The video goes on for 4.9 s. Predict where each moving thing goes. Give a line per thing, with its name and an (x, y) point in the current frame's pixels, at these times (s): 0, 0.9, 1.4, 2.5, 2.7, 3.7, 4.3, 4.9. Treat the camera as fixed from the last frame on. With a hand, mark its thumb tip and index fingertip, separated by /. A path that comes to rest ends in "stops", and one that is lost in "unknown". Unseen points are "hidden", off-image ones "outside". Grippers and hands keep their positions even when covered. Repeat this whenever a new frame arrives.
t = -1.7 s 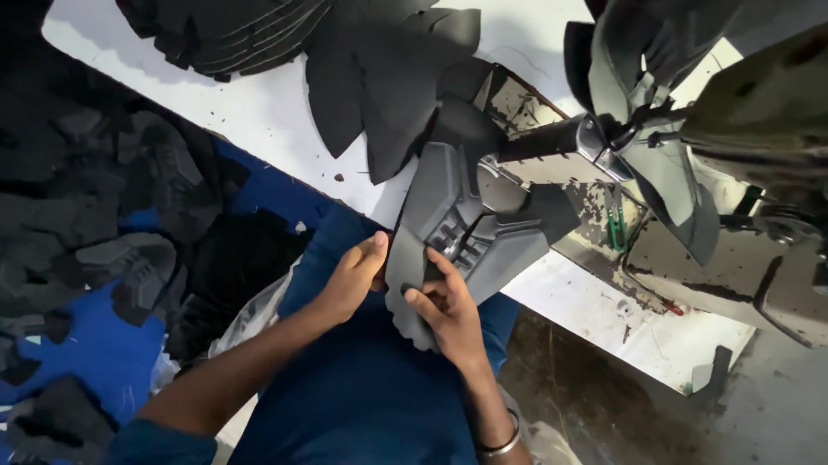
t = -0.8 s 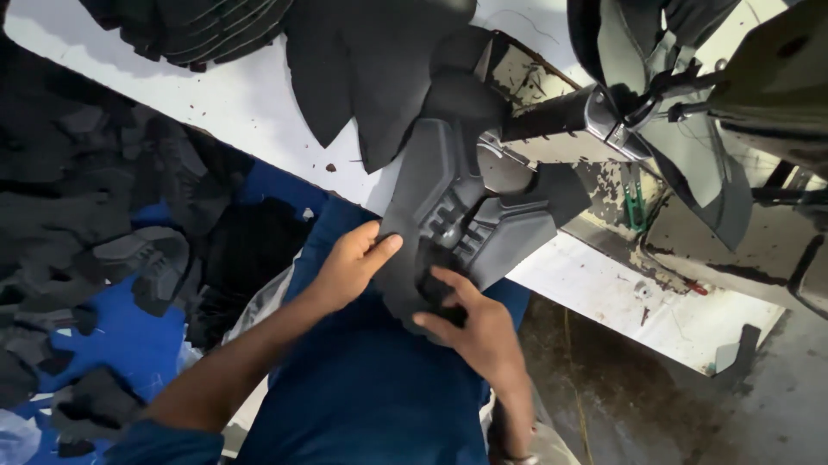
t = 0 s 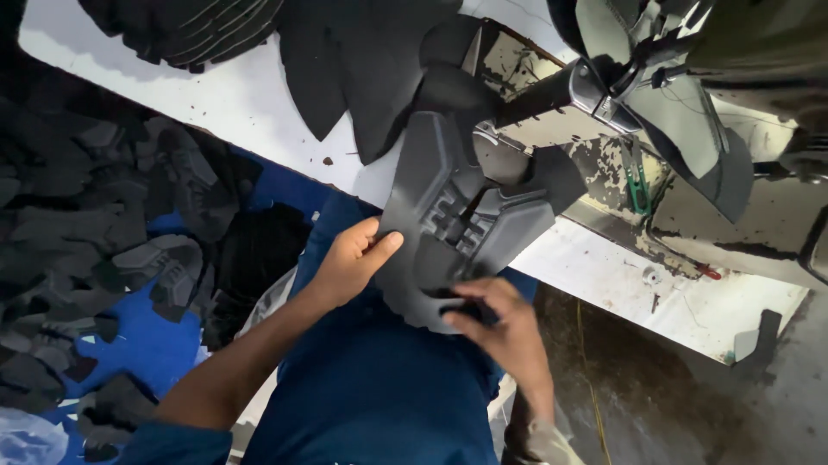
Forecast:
grey shoe upper with toe cap: (640, 45) (640, 45) (640, 45) (640, 45) (640, 45) (501, 26) outside hidden
grey shoe upper: (466, 213) (633, 294) (634, 170) (620, 128) (621, 105) (638, 31) (638, 31) (626, 65)
curved dark toe cap piece: (411, 304) (490, 340) (528, 144) (572, 107) (580, 134) (604, 131) (604, 131) (596, 172)
metal scissors: (474, 52) (474, 52) (474, 52) (474, 52) (474, 52) (462, 119) (533, 95) (550, 63)
left hand: (397, 241)/(401, 245) (511, 311)/(538, 284) (578, 138)/(610, 118) (603, 89)/(609, 71) (585, 119)/(599, 73) outside/(483, 20) (463, 21)/outside (587, 172)/(612, 119)
right hand: (448, 316)/(457, 288) (527, 312)/(571, 280) (587, 202)/(598, 188) (638, 134)/(648, 120) (632, 140)/(639, 129) (434, 158)/(463, 146) (486, 151)/(478, 145) (608, 223)/(624, 216)

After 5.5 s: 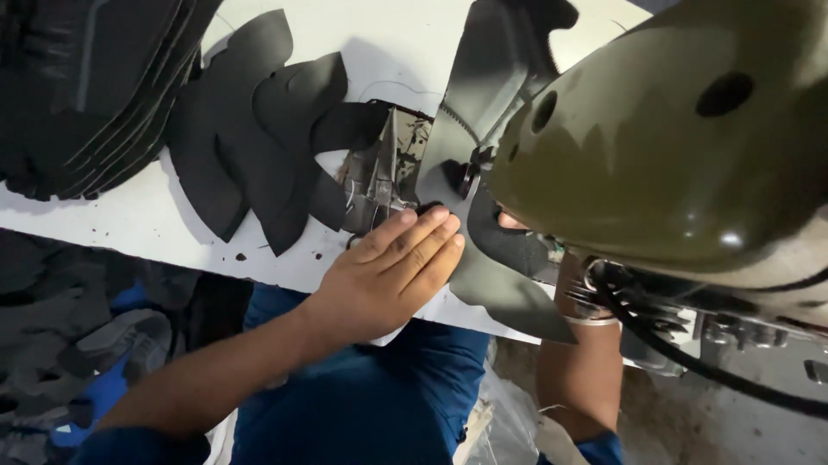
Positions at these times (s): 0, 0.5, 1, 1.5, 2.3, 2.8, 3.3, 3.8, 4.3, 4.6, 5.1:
grey shoe upper: (485, 136) (497, 122) (478, 142) (478, 169) (466, 265) (463, 250) (487, 171) (502, 93) (518, 105) stops
curved dark toe cap piece: (466, 265) (457, 237) (464, 235) (451, 217) (436, 165) (457, 120) (424, 85) (413, 79) (403, 50) stops
curved dark toe cap piece: (230, 103) (230, 103) (230, 103) (230, 103) (230, 103) (230, 103) (230, 103) (230, 103) (230, 103) (219, 106) (383, 298)
left hand: (435, 264)/(455, 237) (455, 267)/(460, 218) (458, 265)/(464, 224) (435, 276)/(455, 240) (418, 255)/(430, 222) (432, 235)/(446, 205) (432, 167)/(403, 130) (443, 126)/(440, 151) (311, 153)/(259, 113) (230, 105)/(164, 42) (311, 321)/(321, 303)
right hand: (536, 200)/(556, 178) (504, 224)/(517, 209) (520, 214)/(536, 194) (485, 222)/(503, 210) (466, 248)/(500, 211) (484, 222)/(512, 188) (483, 222)/(520, 195) (495, 245)/(483, 213) (483, 286)/(491, 280) (398, 313)/(406, 297) (370, 318)/(369, 292)

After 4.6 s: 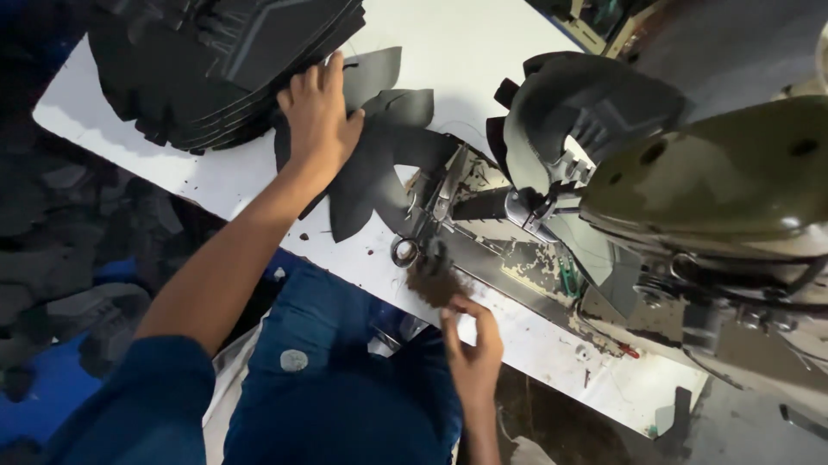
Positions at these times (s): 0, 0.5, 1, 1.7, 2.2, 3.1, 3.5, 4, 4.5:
curved dark toe cap piece: (339, 110) (431, 300) (415, 311) (494, 360) (410, 364) (365, 360) (367, 370) (367, 383) (363, 454)
grey shoe upper: (213, 32) (213, 32) (219, 21) (453, 305) (440, 285) (431, 299) (431, 299) (426, 304) (484, 371)
left hand: (359, 110)/(338, 52) (391, 293)/(398, 281) (171, 20)/outside (362, 340)/(367, 306) (371, 315)/(358, 323) (369, 321)/(373, 318) (365, 317)/(374, 319) (363, 325)/(374, 324) (394, 418)/(407, 397)
right hand: (447, 312)/(456, 300) (432, 306)/(432, 286) (416, 321)/(422, 302) (503, 382)/(489, 359) (416, 363)/(442, 326) (369, 349)/(391, 307) (390, 400)/(407, 350) (404, 396)/(410, 371) (415, 410)/(433, 375)

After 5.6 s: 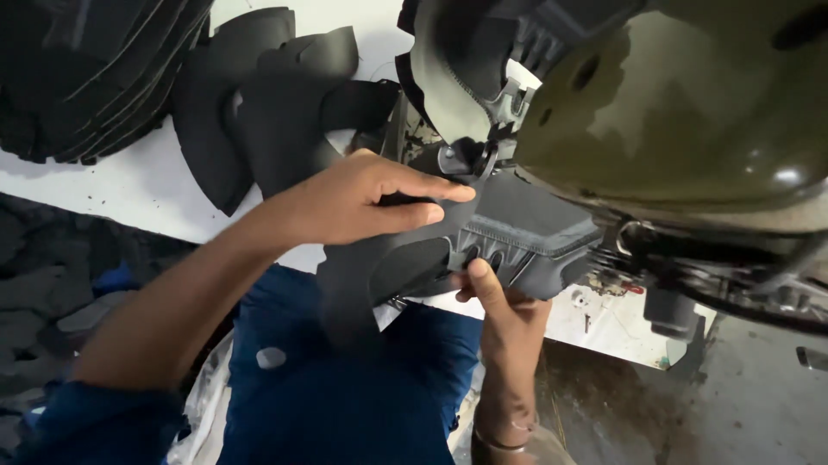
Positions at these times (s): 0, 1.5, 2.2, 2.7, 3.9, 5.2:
grey shoe upper: (511, 58) (511, 58) (390, 95) (343, 20) hidden hidden
curved dark toe cap piece: (433, 58) (433, 58) (405, 77) (354, 127) hidden hidden
metal scissors: (395, 136) (395, 136) (390, 191) (412, 180) (384, 148) (384, 148)
curved dark toe cap piece: (347, 271) (438, 230) (459, 231) (459, 231) (491, 221) (486, 175)
grey shoe upper: (505, 232) (498, 127) (514, 93) (514, 93) (516, 87) (510, 130)
left hand: (437, 216)/(467, 190) (461, 206)/(459, 153) (304, 56)/(377, 103) (311, 130)/(290, 106) (463, 226)/(483, 197) (467, 227)/(478, 186)
right hand: (475, 262)/(480, 251) (584, 236)/(605, 228) (367, 238)/(398, 224) (359, 232)/(373, 214) (562, 186)/(578, 170) (506, 190)/(534, 169)

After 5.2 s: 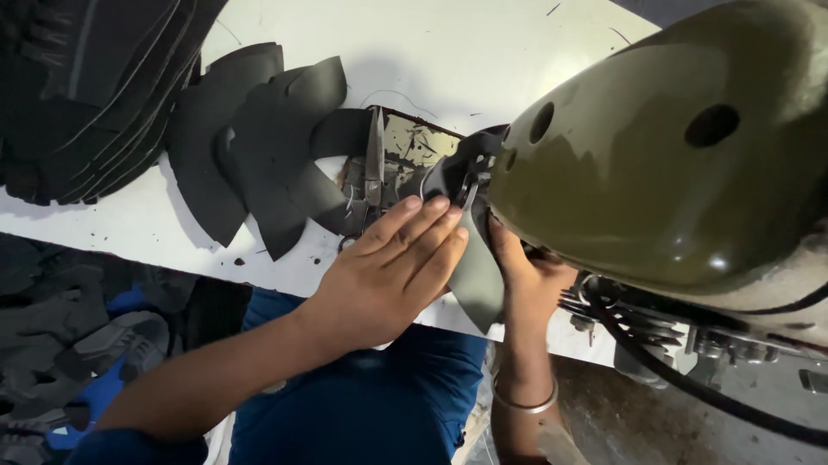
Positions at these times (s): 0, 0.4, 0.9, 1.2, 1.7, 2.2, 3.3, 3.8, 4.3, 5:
curved dark toe cap piece: (459, 226) (447, 225) (440, 182) (457, 138) (438, 97) (444, 81) (383, 73) stops
grey shoe upper: (485, 174) (495, 250) (478, 271) (461, 257) (491, 203) (503, 141) (478, 133) stops
curved dark toe cap piece: (274, 149) (274, 149) (274, 149) (274, 149) (274, 149) (274, 149) (284, 127) (274, 157) (369, 257) (395, 304)
left hand: (448, 270)/(457, 228) (433, 284)/(446, 234) (409, 250)/(432, 228) (409, 227)/(436, 206) (445, 230)/(448, 202) (462, 140)/(453, 157) (295, 144)/(219, 86) (225, 180)/(232, 156) (291, 288)/(304, 267) unknown
right hand: (493, 219)/(522, 197) (494, 251)/(493, 259) (471, 262)/(484, 245) (476, 242)/(512, 209) (512, 220)/(520, 198) (452, 272)/(483, 233) (421, 321)/(434, 310) (379, 330)/(389, 314) (335, 316)/(348, 297) (376, 340)/(373, 306)

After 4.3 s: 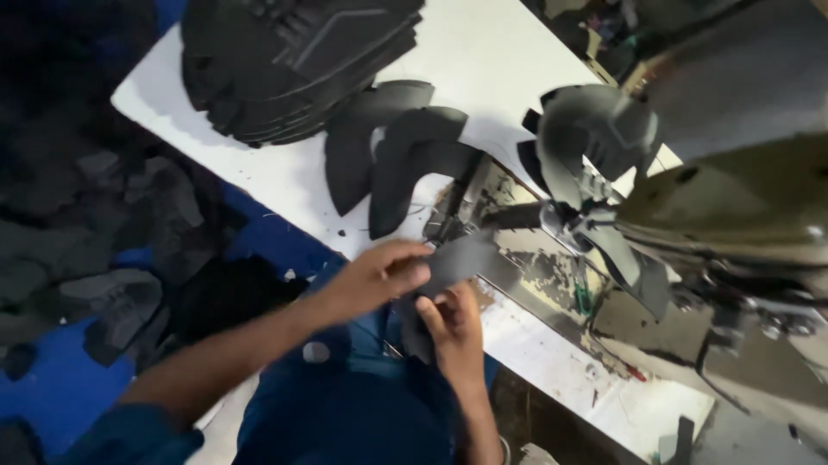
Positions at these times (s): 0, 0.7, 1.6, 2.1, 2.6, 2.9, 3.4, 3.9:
curved dark toe cap piece: (433, 278) (448, 337) (440, 373) (381, 355) (378, 359) (381, 372) (389, 388) (395, 453)
grey shoe upper: (291, 32) hidden (457, 297) (444, 303) (444, 311) (443, 309) (438, 317) (501, 362)
right hand: (422, 309)/(436, 297) (458, 336)/(456, 310) (442, 379)/(461, 345) (383, 358)/(408, 317) (382, 357)/(410, 317) (394, 391)/(412, 353) (411, 413)/(419, 386) (439, 414)/(462, 376)

